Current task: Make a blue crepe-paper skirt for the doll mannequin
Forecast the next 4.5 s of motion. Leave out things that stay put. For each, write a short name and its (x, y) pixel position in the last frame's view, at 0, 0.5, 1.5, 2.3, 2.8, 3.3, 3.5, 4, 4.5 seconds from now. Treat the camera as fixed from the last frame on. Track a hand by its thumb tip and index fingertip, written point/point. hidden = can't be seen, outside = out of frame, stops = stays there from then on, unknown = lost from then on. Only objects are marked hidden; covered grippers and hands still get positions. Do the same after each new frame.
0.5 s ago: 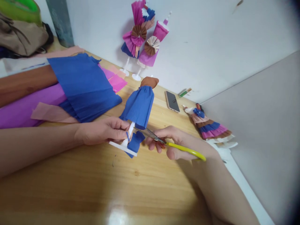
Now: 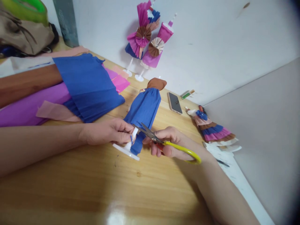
yellow-handled scissors: (166, 142) (166, 143) (168, 145) (168, 145) (168, 149) (166, 146) (166, 147) (171, 149) (174, 151)
right hand: (162, 156)/(148, 151) (165, 157)/(150, 151) (163, 161)/(149, 150) (159, 162)/(153, 151) (159, 170)/(152, 152) (164, 165)/(153, 151) (163, 167)/(152, 152) (161, 167)/(155, 153) (164, 171)/(156, 155)

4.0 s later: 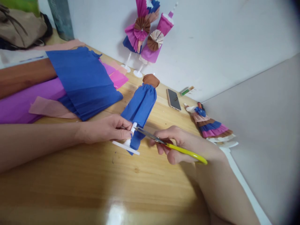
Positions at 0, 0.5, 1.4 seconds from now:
yellow-handled scissors: (169, 145) (172, 147) (165, 131)
right hand: (159, 163)/(153, 150) (162, 167)/(154, 152) (144, 128)/(149, 112)

